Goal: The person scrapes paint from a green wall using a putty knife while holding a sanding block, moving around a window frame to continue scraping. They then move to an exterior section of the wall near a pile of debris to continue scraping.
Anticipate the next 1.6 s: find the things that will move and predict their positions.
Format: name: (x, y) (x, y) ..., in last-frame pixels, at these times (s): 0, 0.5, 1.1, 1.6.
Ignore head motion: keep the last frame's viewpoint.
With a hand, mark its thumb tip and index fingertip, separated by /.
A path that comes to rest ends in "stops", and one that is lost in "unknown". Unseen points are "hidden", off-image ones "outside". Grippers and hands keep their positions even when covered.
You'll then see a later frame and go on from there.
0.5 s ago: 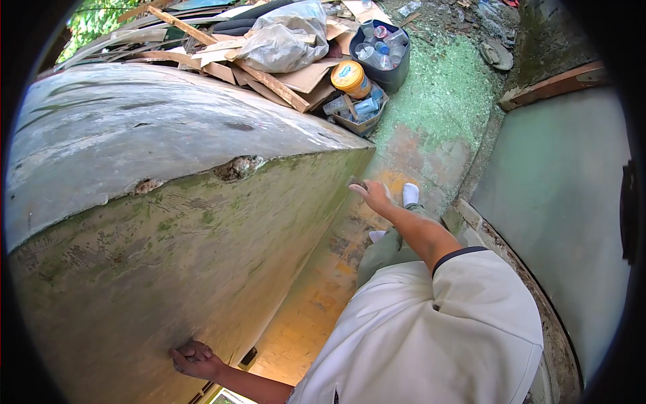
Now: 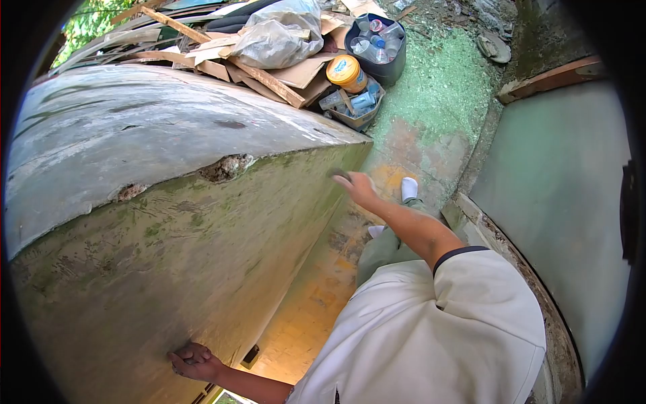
small dark sanding block: (339, 174) (336, 170) (347, 173) (357, 181)
right hand: (334, 179)/(348, 183) (334, 175)/(346, 178) (341, 177)/(352, 180) (351, 186)/(363, 188)

